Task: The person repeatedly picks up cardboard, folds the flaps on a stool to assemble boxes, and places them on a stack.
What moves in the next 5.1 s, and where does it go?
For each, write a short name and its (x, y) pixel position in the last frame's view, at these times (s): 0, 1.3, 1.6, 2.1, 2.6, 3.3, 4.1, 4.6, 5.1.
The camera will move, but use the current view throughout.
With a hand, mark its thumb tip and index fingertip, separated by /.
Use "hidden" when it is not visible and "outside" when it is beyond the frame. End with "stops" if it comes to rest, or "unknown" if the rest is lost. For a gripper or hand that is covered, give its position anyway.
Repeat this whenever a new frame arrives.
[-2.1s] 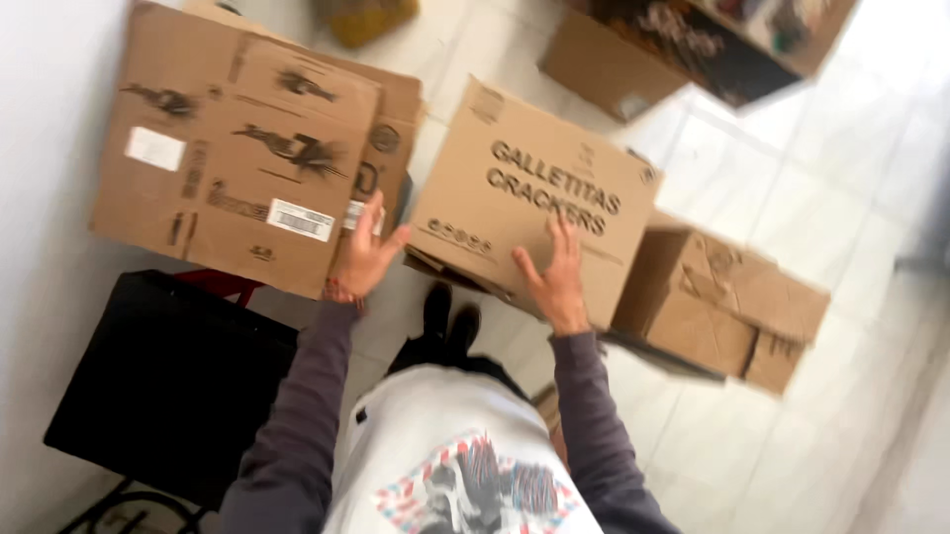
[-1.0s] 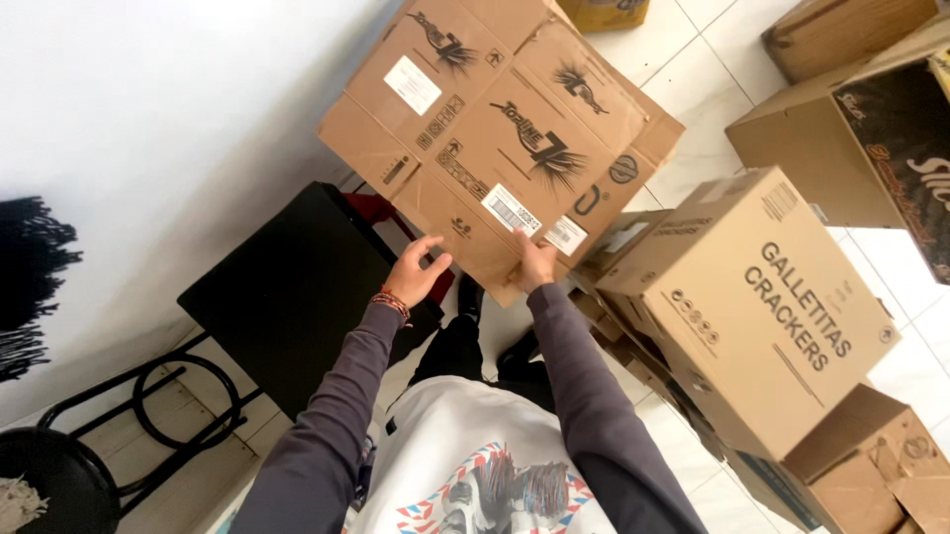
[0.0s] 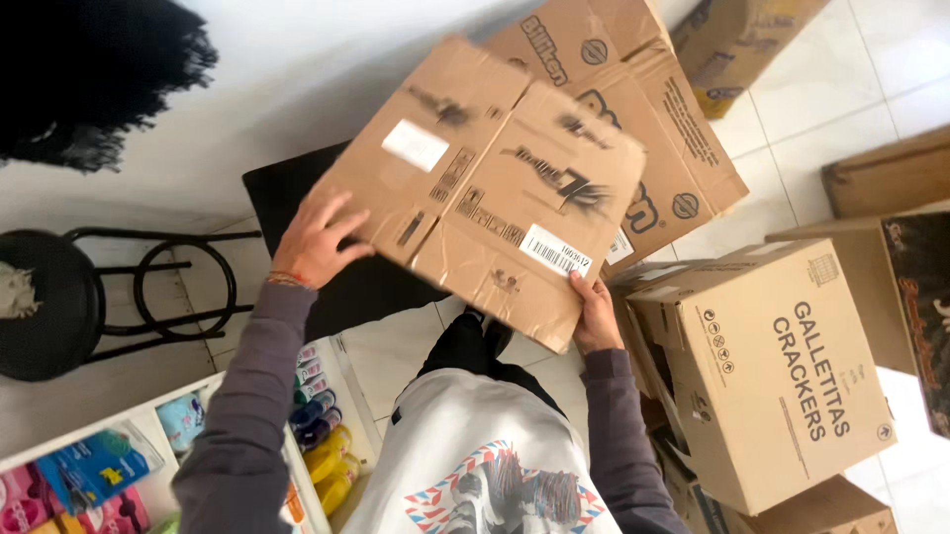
brown Topline cardboard box: (482, 185) (333, 229) (294, 224) (283, 212) (273, 226) (312, 219) (308, 220) (309, 222) (298, 228)
left hand: (373, 248)/(368, 214) (242, 289)/(248, 287) (167, 250)/(179, 245) (171, 236)/(172, 225) (179, 239)/(185, 231) (304, 234)/(268, 189) (321, 151)/(300, 166) (289, 147)/(301, 170) (280, 281)/(281, 228)
right hand: (571, 266)/(572, 264) (434, 240)/(427, 213) (424, 210)/(421, 191) (376, 197)/(399, 107) (285, 253)/(233, 161) (332, 228)/(266, 229) (355, 203)/(344, 176) (363, 221)/(348, 201) (299, 237)/(305, 236)

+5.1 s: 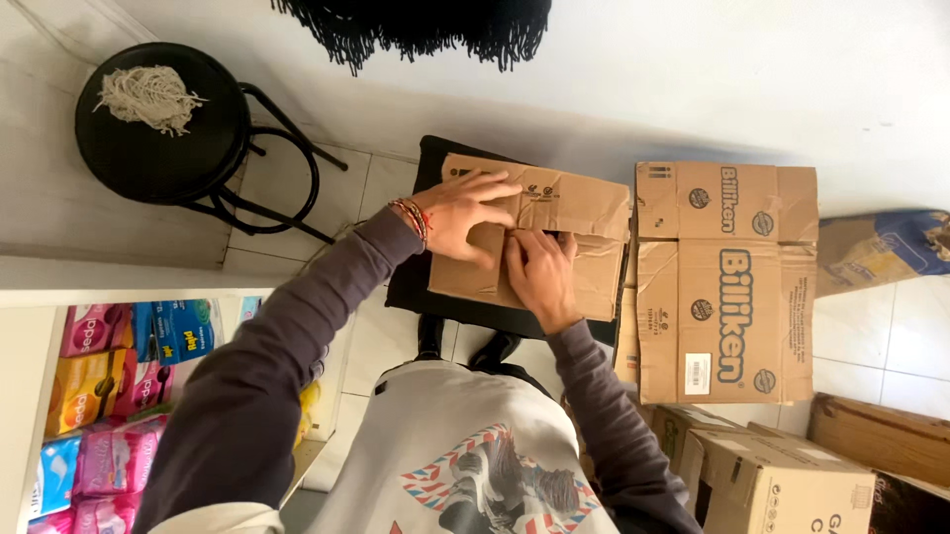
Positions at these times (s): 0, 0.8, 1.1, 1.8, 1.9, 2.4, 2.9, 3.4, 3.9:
brown Topline cardboard box: (530, 237) (521, 240) (539, 239) (534, 247) (533, 247) (540, 207) (526, 229) (518, 218) (506, 227)
left hand: (492, 271)/(511, 227) (497, 213)/(478, 185) (507, 214)/(524, 204) (451, 209)/(460, 202) (418, 187)/(443, 198) (464, 265)/(438, 216) (455, 257)/(439, 234) (432, 226)/(428, 225) (402, 231)/(402, 240)
right hand: (510, 240)/(508, 239) (498, 280)/(536, 298) (493, 247)/(515, 228) (630, 248)/(624, 239) (634, 250)/(624, 242) (613, 263)/(610, 250) (595, 283)/(615, 243) (501, 241)/(588, 169) (513, 296)/(529, 222)

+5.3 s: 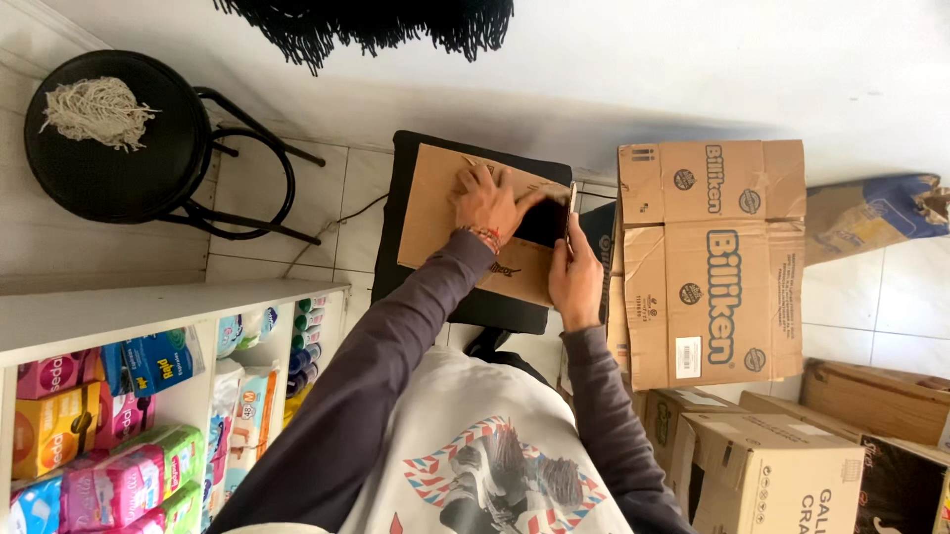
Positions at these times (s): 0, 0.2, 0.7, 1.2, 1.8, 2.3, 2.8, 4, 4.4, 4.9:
brown Topline cardboard box: (487, 225) (480, 220) (487, 224) (491, 231) (489, 253) (496, 252) (494, 249) (493, 268) (503, 351) (535, 520)
left hand: (543, 194)/(497, 173) (540, 172)/(502, 173) (534, 174)/(497, 177) (445, 248)/(473, 225) (455, 299)/(453, 262) (460, 258)/(443, 231) (464, 248)/(482, 191) (466, 208)/(469, 224) (491, 285)/(498, 286) (560, 451)/(557, 441)
right hand: (562, 242)/(573, 211) (540, 245)/(543, 213) (512, 254)/(518, 232) (470, 236)/(477, 227) (464, 256)/(479, 265) (495, 272)/(517, 295) (473, 266)/(487, 250) (575, 311)/(577, 309) (556, 434)/(560, 433) outside

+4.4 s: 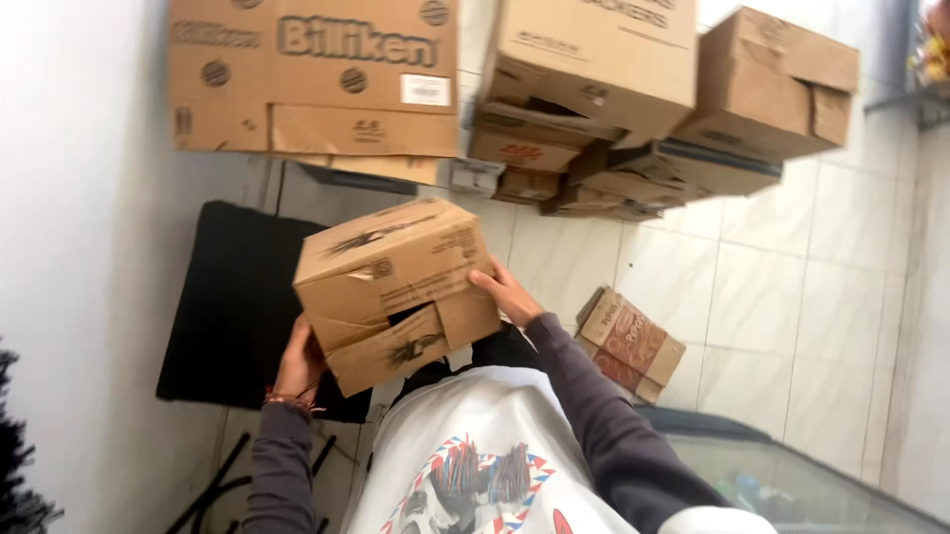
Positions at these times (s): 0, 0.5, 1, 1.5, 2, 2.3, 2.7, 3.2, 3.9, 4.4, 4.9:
brown Topline cardboard box: (398, 292) (550, 273) (690, 202) (814, 110) (815, 51) (785, 59) (789, 60) (788, 34) stops
left hand: (309, 314)/(321, 300) (472, 263)/(476, 255) (690, 191)/(679, 154) (818, 60)/(804, 27) outside (843, 11)/outside (847, 11)/outside (874, 7)/outside (754, 100)/(743, 98) (529, 210)/(529, 215) (445, 217)/(460, 236)
right hand: (451, 269)/(471, 249) (707, 313)/(647, 287) (838, 292)/(782, 264) outside/(926, 151) outside/(934, 64) outside/(900, 68) outside/(928, 54) outside (783, 118)/(751, 113) (536, 201)/(529, 210) (437, 135)/(460, 137)

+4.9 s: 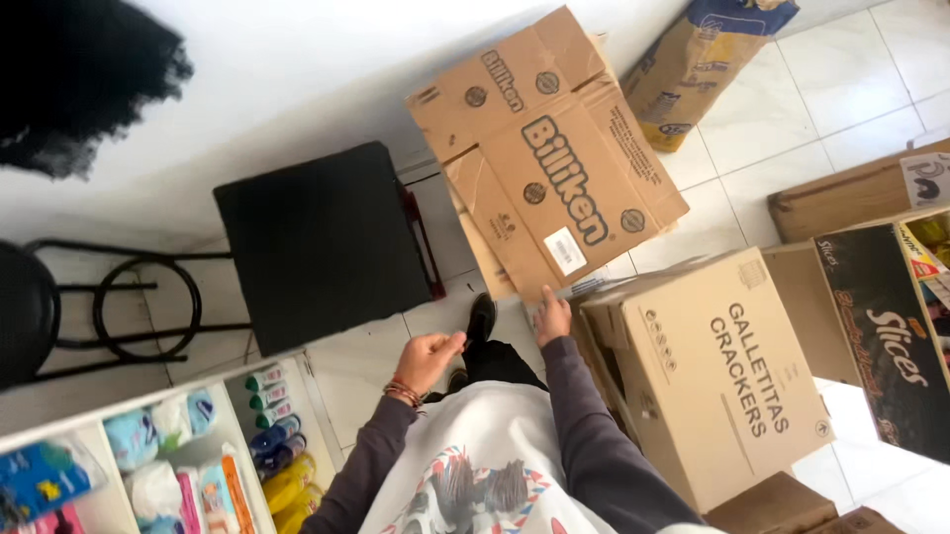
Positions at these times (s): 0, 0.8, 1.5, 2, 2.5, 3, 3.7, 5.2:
brown Billiken cardboard box: (549, 156) (540, 161) (427, 167) (386, 212) (372, 214) (358, 182) (242, 235) (296, 196)
left hand: (465, 335)/(459, 356) (451, 243)/(449, 252) (389, 199)/(378, 192) (326, 262)/(315, 261) (302, 288)/(302, 289) (280, 274)/(262, 280) (96, 308)/(133, 280) (190, 286)/(151, 257)
right hand: (542, 280)/(558, 297) (554, 259)/(571, 262) (534, 270)/(534, 290) (496, 194)/(525, 191) (469, 181)/(504, 187) (391, 191)/(434, 184) (279, 277)/(296, 260) (307, 218)/(297, 167)

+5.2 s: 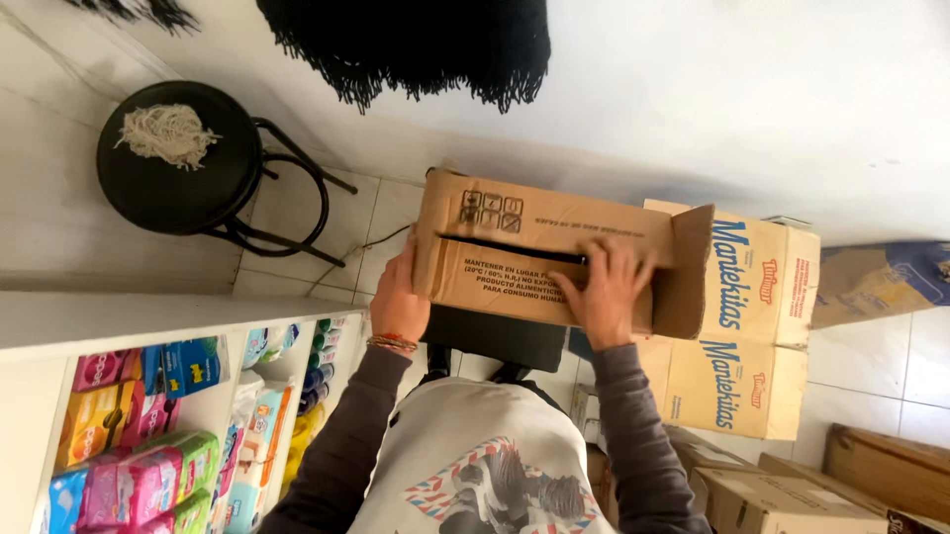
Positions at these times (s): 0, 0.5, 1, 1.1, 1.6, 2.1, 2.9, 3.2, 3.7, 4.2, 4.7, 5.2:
brown Billiken cardboard box: (557, 255) (550, 257) (540, 251) (537, 250) (544, 247) (546, 256) (541, 267) (547, 272) (546, 272) (527, 241) (540, 246) (533, 269)
left hand: (425, 277)/(411, 234) (562, 276)/(527, 198) (581, 260)/(540, 199) (585, 240)/(538, 192) (598, 190)/(539, 179) (533, 235)/(523, 223) (501, 219)/(480, 213) (504, 228)/(457, 141) (441, 200)/(438, 223) (383, 205)/(419, 202) (442, 308)/(412, 232) (433, 327)/(433, 282)
right hand: (550, 277)/(582, 240) (567, 270)/(565, 244) (645, 273)/(653, 252) (637, 273)/(645, 250) (611, 295)/(617, 274) (515, 269)/(522, 250) (495, 316)/(533, 305) (500, 296)/(523, 268) (723, 262)/(662, 275) (689, 275)/(659, 283) (638, 299)/(624, 291) (623, 267)/(672, 211)

